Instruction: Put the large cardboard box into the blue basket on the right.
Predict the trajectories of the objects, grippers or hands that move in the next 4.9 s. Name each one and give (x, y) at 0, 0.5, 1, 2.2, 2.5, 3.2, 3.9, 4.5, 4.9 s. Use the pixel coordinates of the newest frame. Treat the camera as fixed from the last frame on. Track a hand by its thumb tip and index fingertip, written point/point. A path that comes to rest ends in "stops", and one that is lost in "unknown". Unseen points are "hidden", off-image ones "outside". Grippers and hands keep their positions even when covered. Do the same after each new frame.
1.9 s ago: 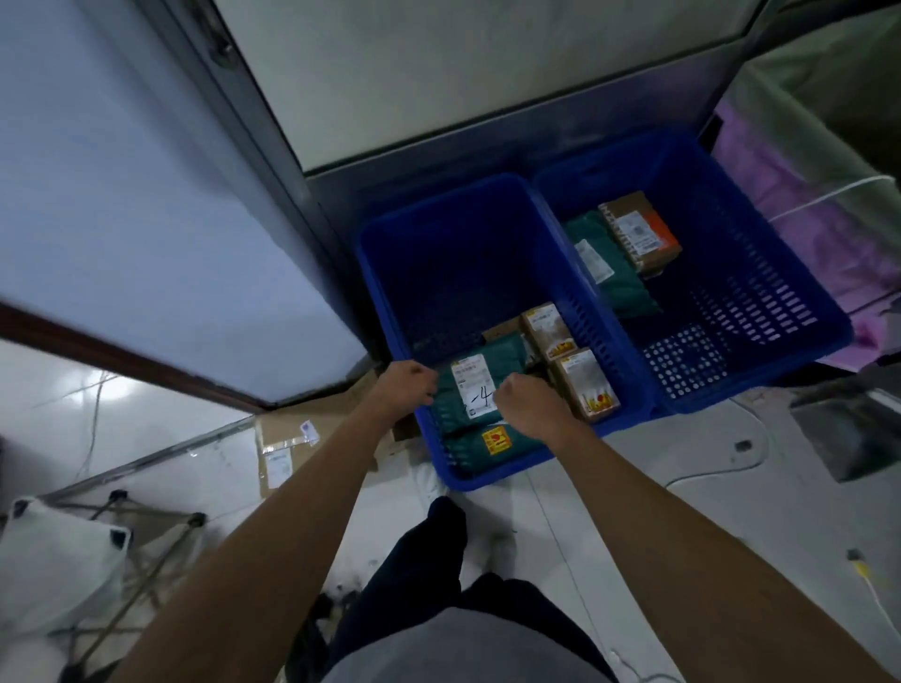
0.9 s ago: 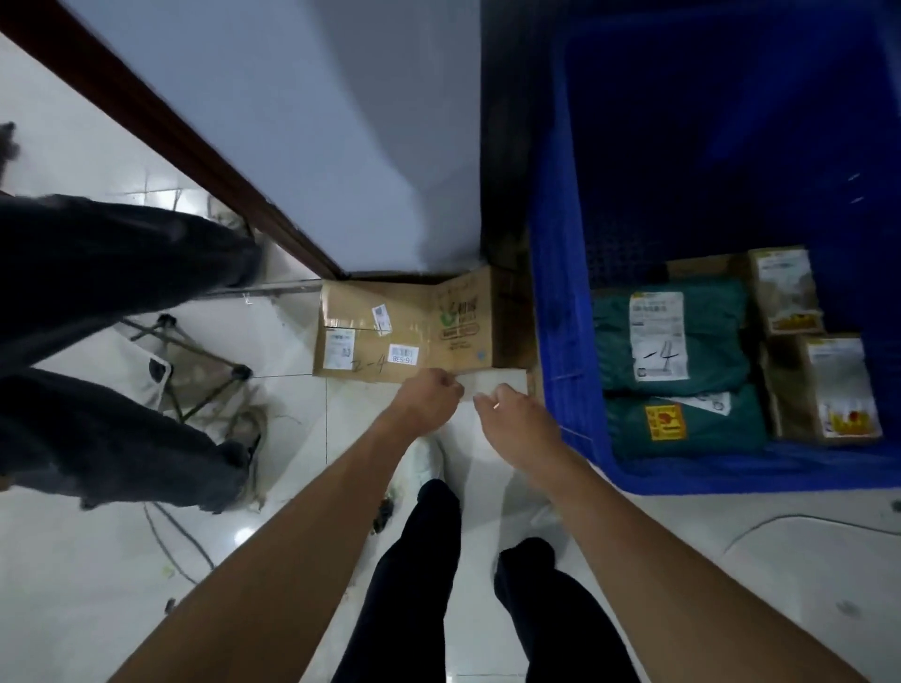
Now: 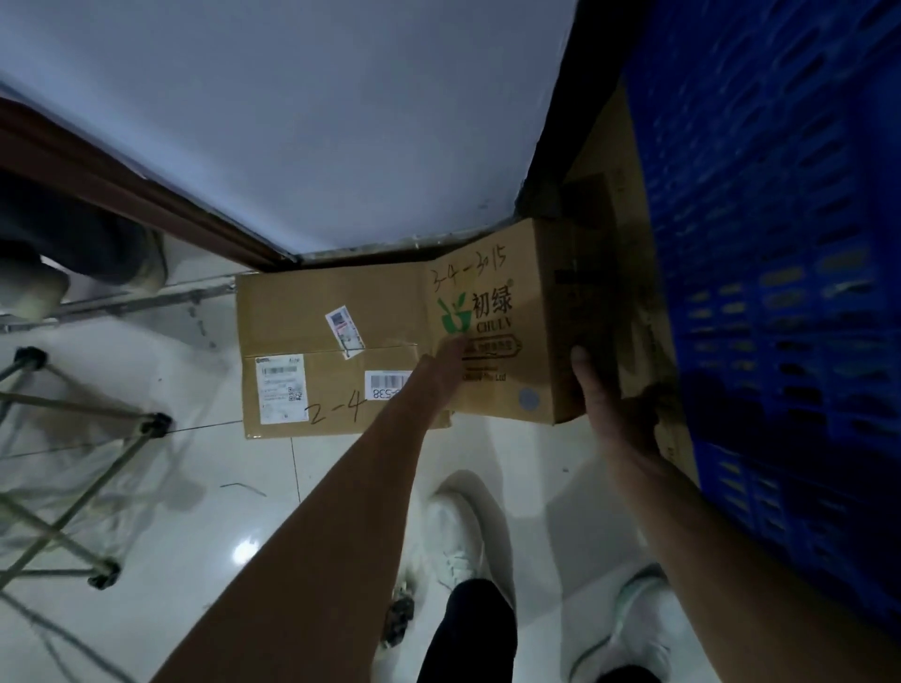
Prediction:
CHULV cardboard box with green logo: (514, 321) (507, 323) (517, 361) hidden hidden hidden hidden hidden hidden
left hand: (465, 331)/(472, 366) (427, 334)/(446, 370) (370, 377)/(398, 409) unknown
right hand: (577, 346)/(646, 383) (524, 367)/(578, 342) (555, 522)/(701, 368) unknown

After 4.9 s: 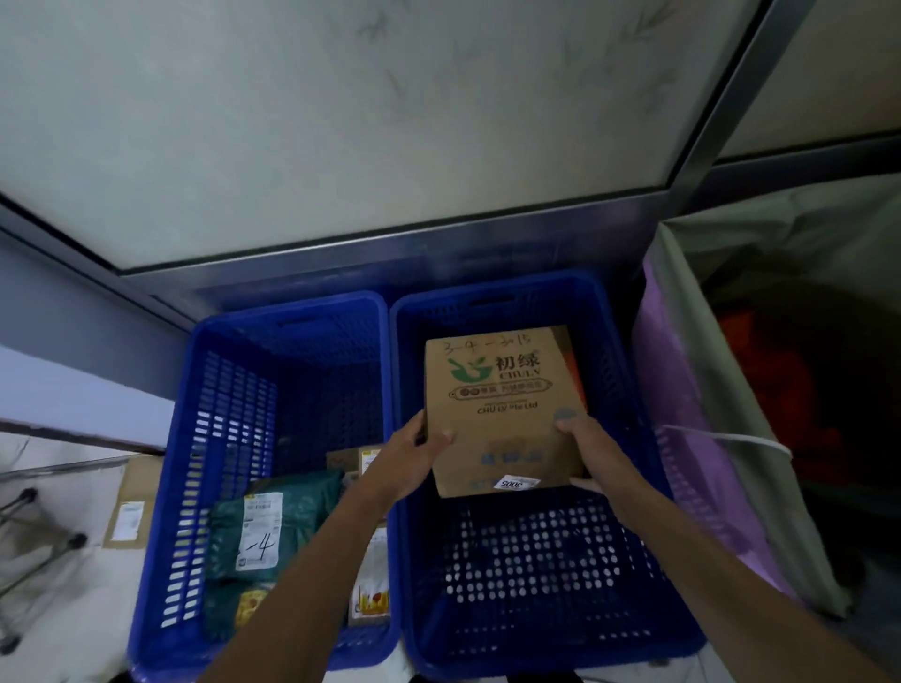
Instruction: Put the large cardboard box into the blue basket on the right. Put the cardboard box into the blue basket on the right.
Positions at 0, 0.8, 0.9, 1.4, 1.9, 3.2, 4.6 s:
CHULV cardboard box with green logo: (504, 408) (468, 367) stops
left hand: (452, 426)/(451, 408) (453, 411)/(435, 395) (458, 410)/(428, 392) (455, 420)/(435, 395) (442, 447)/(430, 427) outside (73, 544)/(83, 534)
right hand: (561, 418)/(564, 415) (506, 391)/(515, 374) (507, 393)/(513, 369) (506, 418)/(514, 390) (476, 431)/(481, 418) outside (139, 545)/(132, 557)

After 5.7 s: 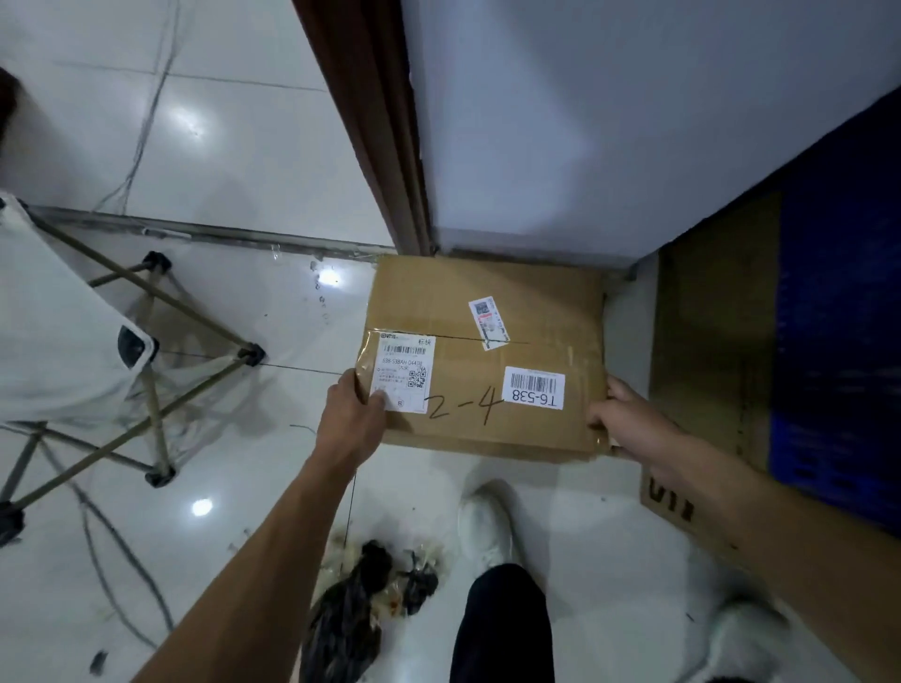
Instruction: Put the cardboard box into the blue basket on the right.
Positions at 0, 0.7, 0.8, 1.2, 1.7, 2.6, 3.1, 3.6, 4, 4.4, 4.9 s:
large cardboard box marked 2-4: (486, 355) hidden hidden hidden hidden hidden hidden hidden outside outside outside

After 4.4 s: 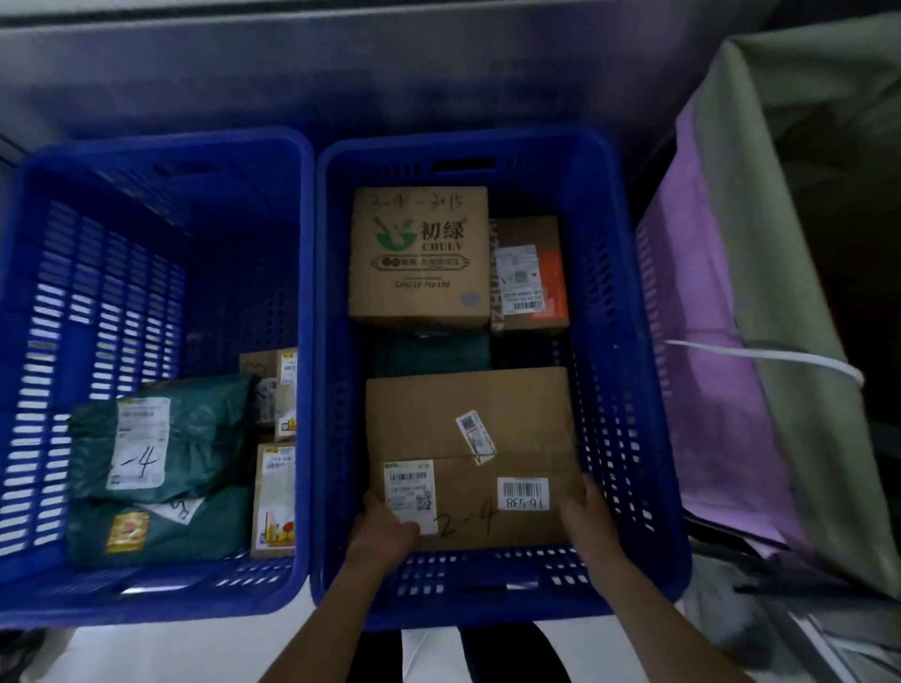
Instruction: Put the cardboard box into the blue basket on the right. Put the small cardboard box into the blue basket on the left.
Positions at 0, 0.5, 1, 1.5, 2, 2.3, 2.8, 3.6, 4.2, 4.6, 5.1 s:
left hand: (415, 526)/(384, 498) (433, 520)/(365, 483) (425, 489)/(395, 457) (433, 500)/(405, 465) (376, 486)/(340, 420) (197, 504)/(177, 449) outside outside outside (51, 464)/(74, 448) (165, 438)/(177, 432)
right hand: (551, 480)/(552, 467) (536, 471)/(540, 461) (534, 471)/(529, 477) (549, 495)/(549, 493) (500, 464)/(507, 475) (284, 445)/(313, 420) outside outside outside (72, 457)/(107, 451) (168, 424)/(196, 422)

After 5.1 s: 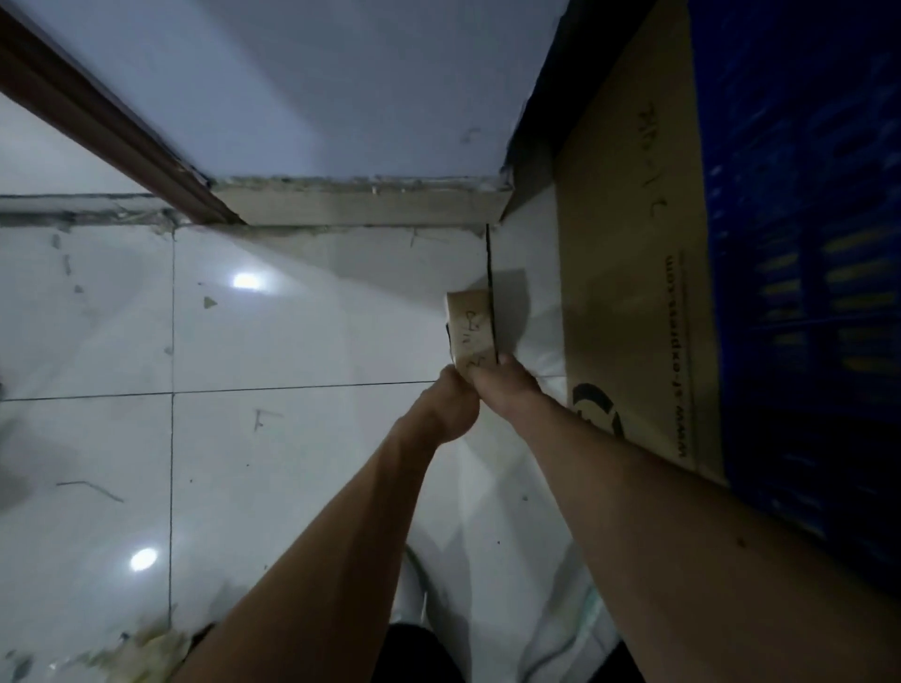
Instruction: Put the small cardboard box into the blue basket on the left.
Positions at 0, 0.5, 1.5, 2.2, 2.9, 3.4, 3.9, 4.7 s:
small narrow cardboard box with white label: (472, 332) (527, 332) hidden hidden hidden hidden hidden hidden
left hand: (478, 389)/(470, 377) (459, 435)/(495, 380) unknown
right hand: (462, 361)/(485, 358) (483, 387)/(538, 378) unknown

